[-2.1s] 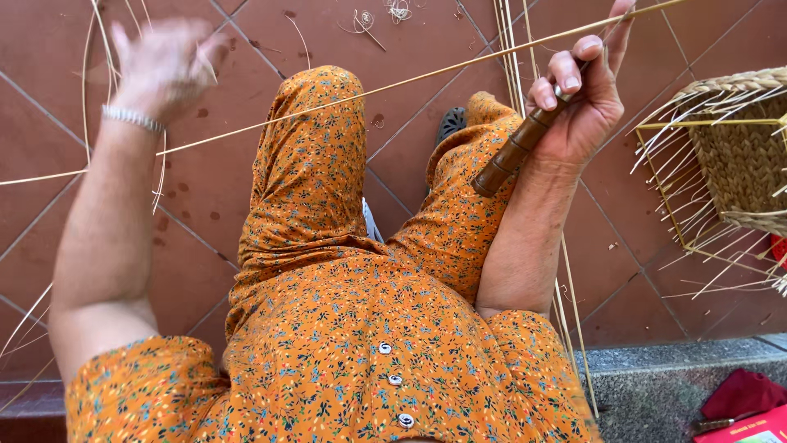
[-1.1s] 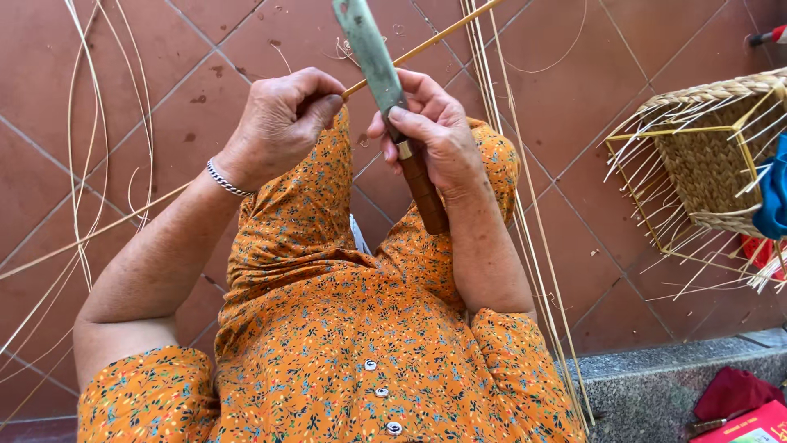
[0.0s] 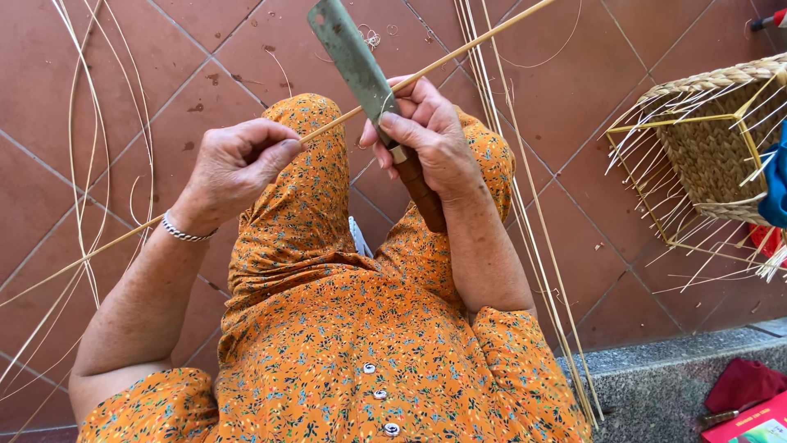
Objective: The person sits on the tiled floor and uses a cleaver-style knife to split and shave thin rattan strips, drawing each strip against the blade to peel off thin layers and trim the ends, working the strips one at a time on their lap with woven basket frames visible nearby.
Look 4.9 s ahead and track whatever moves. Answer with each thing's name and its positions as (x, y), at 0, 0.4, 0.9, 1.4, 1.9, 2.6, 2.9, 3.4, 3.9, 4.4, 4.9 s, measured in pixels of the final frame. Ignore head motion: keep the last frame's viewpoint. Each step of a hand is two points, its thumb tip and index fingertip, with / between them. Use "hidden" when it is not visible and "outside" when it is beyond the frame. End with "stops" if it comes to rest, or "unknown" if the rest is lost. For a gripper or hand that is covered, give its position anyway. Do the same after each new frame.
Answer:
cleaver-style knife with wooden handle: (384, 116) (404, 102) (428, 99) (422, 97) (367, 122) (425, 98) (387, 103) (377, 109) (431, 94) (363, 123) (383, 113)
long thin rattan strip: (307, 137) (300, 140) (303, 136) (305, 124) (328, 122) (337, 111) (332, 106) (313, 119) (274, 128) (210, 157) (198, 139)
left hand: (296, 148)/(298, 145) (249, 168)/(251, 161) (171, 188)/(174, 180) (177, 160)/(182, 156) (310, 133)/(308, 127) (168, 160)/(175, 159) (189, 143)/(194, 137) (279, 130)/(282, 126) (198, 137)/(199, 145) (322, 122)/(321, 117) (324, 107)/(306, 68)
right hand: (386, 115)/(382, 90) (410, 108)/(407, 81) (433, 102)/(435, 82) (423, 99)/(425, 76) (372, 122)/(370, 96) (426, 100)/(431, 75) (389, 108)/(394, 87) (380, 115)/(382, 97) (438, 95)/(441, 76) (372, 127)/(367, 99) (385, 115)/(395, 74)

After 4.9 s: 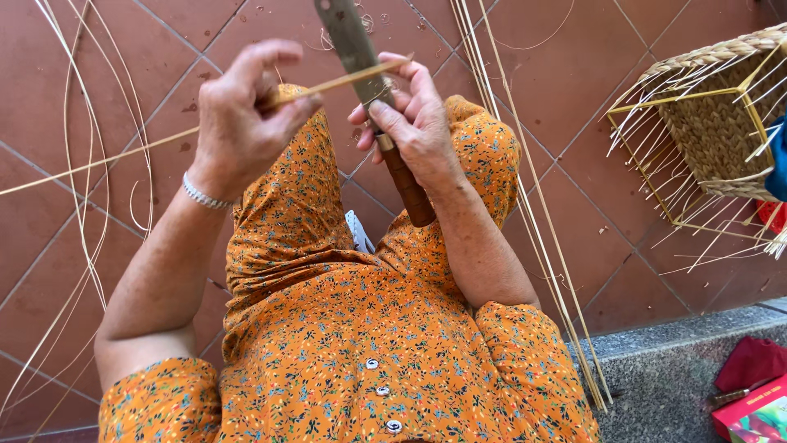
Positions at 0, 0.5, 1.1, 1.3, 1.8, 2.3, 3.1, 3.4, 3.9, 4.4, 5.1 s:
cleaver-style knife with wooden handle: (374, 100) (344, 124) (316, 120) (323, 122) (395, 107) (368, 116) (367, 152) (368, 155) (370, 159) (366, 158) (360, 159)
long thin rattan strip: (184, 134) (142, 179) (138, 180) (138, 183) (133, 133) (134, 136) (141, 143) (139, 141) (137, 144) (135, 154) (138, 157)
left hand: (312, 96)/(291, 56) (318, 71)/(310, 89) (290, 70)/(288, 88) (295, 73)/(291, 91) (266, 82)/(270, 82) (279, 111)/(284, 100) (332, 144)/(324, 138) (332, 146)/(321, 144) (334, 149)/(321, 148) (332, 150)/(319, 150) (333, 155)/(323, 150)
right hand: (376, 102)/(385, 58) (367, 102)/(361, 110) (482, 31)/(493, 28) (367, 118)/(400, 41) (397, 97)/(394, 49) (388, 124)/(355, 86) (396, 162)/(337, 131) (397, 162)/(338, 136) (395, 170)/(336, 141) (389, 170)/(337, 144) (388, 168)/(338, 146)

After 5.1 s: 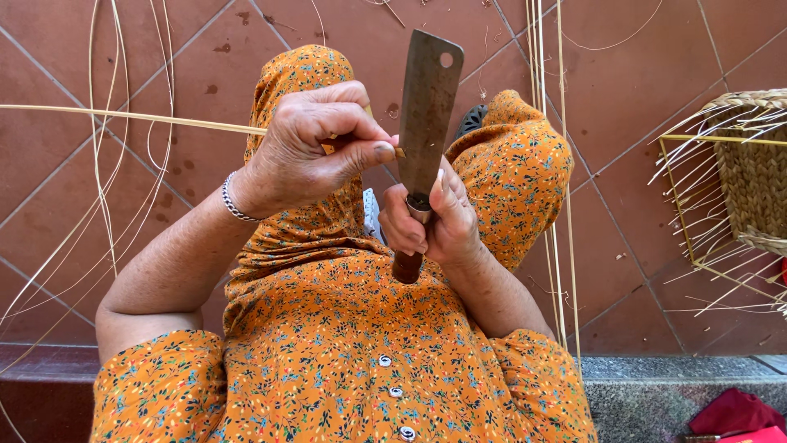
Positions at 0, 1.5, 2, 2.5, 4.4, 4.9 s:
cleaver-style knife with wooden handle: (421, 162) (435, 155) (427, 151) (456, 146) (555, 111) (543, 102)
long thin rattan strip: (184, 121) (195, 130) (208, 151) (223, 144) (204, 39) (277, 72)
left hand: (391, 152)/(381, 145) (388, 144)/(368, 144) (404, 142)/(390, 147) (402, 137)/(391, 144) unknown
right hand: (450, 181)/(398, 142) (466, 167)/(391, 143) (454, 168)/(403, 146) (479, 157)/(408, 137) (593, 94)/(555, 64) (592, 101)/(528, 38)

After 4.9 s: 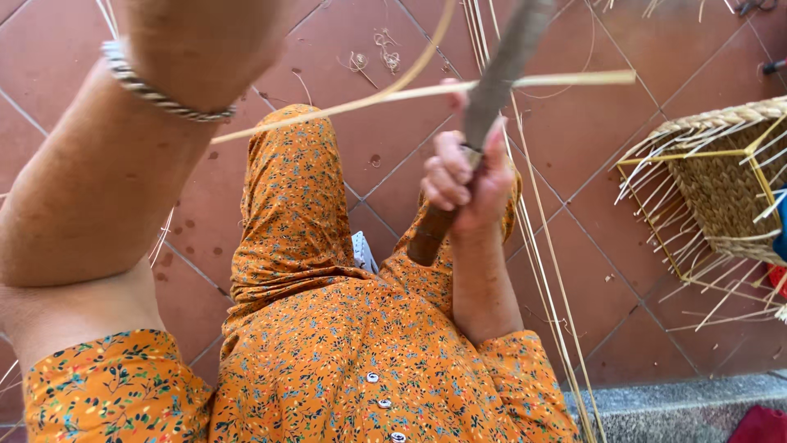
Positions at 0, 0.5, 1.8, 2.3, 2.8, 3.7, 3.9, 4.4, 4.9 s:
cleaver-style knife with wooden handle: (477, 129) (415, 139) (535, 117) (501, 112) (414, 118) (482, 110) (473, 111) (531, 137) (448, 113)
long thin rattan strip: (271, 126) (345, 137) (258, 87) (279, 121) (331, 130) (310, 100) (327, 106) (345, 53) (408, 108)
right hand: (512, 123)/(456, 85) (437, 126)/(405, 130) (565, 104)/(523, 94) (538, 105)/(482, 75) (437, 113)/(406, 117) (508, 101)/(463, 96) (504, 101)/(456, 94) (558, 137)/(502, 81) (481, 107)/(424, 91)

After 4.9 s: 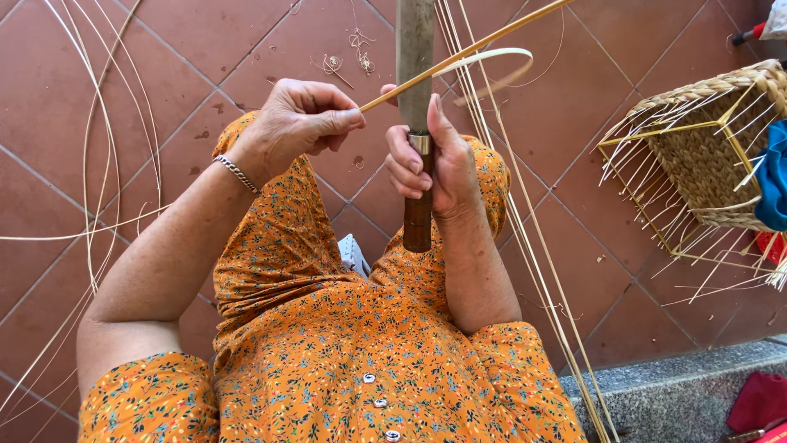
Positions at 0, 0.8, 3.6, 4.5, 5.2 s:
cleaver-style knife with wooden handle: (416, 105) (414, 122) (373, 136) (404, 128) (408, 130)
long thin rattan strip: (375, 102) (358, 117) (348, 109) (368, 107) (370, 109)
left hand: (356, 117)/(356, 124) (444, 53)/(438, 74) (433, 44)/(441, 32) (347, 113)/(343, 120) (336, 118)/(327, 126)
right hand: (448, 95)/(390, 84) (437, 101)/(421, 146) (393, 121)/(372, 133) (425, 119)/(372, 98) (429, 121)/(382, 98)

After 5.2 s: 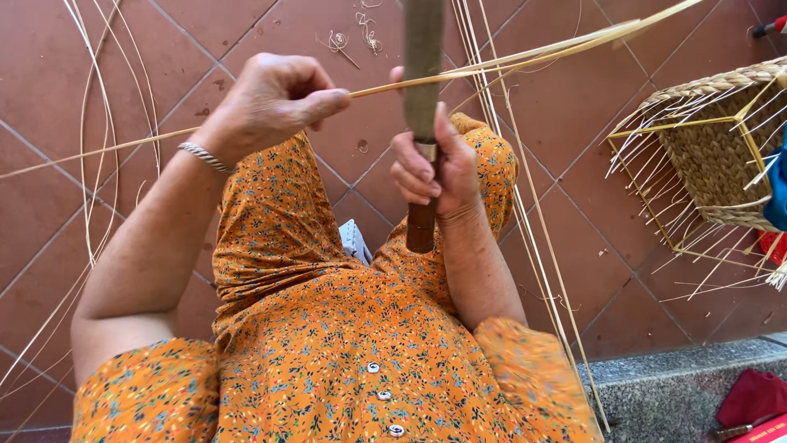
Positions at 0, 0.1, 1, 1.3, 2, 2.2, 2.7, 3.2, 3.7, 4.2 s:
cleaver-style knife with wooden handle: (422, 113) (429, 109) (419, 114) (409, 117) (389, 126) (380, 131) (416, 114) (394, 123) stops
long thin rattan strip: (381, 89) (388, 87) (386, 88) (384, 92) (406, 92) (406, 94) (411, 79) (421, 77) (426, 76) (432, 96)
left hand: (344, 98)/(334, 106) (335, 99)/(325, 106) (316, 93)/(296, 104) (334, 99)/(317, 110) (331, 102)/(311, 114) (355, 101)/(334, 109) (301, 96)/(283, 108) (335, 97)/(312, 113) (333, 101)/(314, 116) (344, 112)/(323, 126)
right hand: (445, 104)/(395, 77) (453, 102)/(400, 72) (443, 107)/(393, 79) (431, 111)/(376, 88) (411, 116)/(368, 102) (401, 122)/(371, 128) (439, 106)/(390, 77) (418, 113)/(365, 86) (415, 115)/(361, 90) (419, 112)/(357, 100)

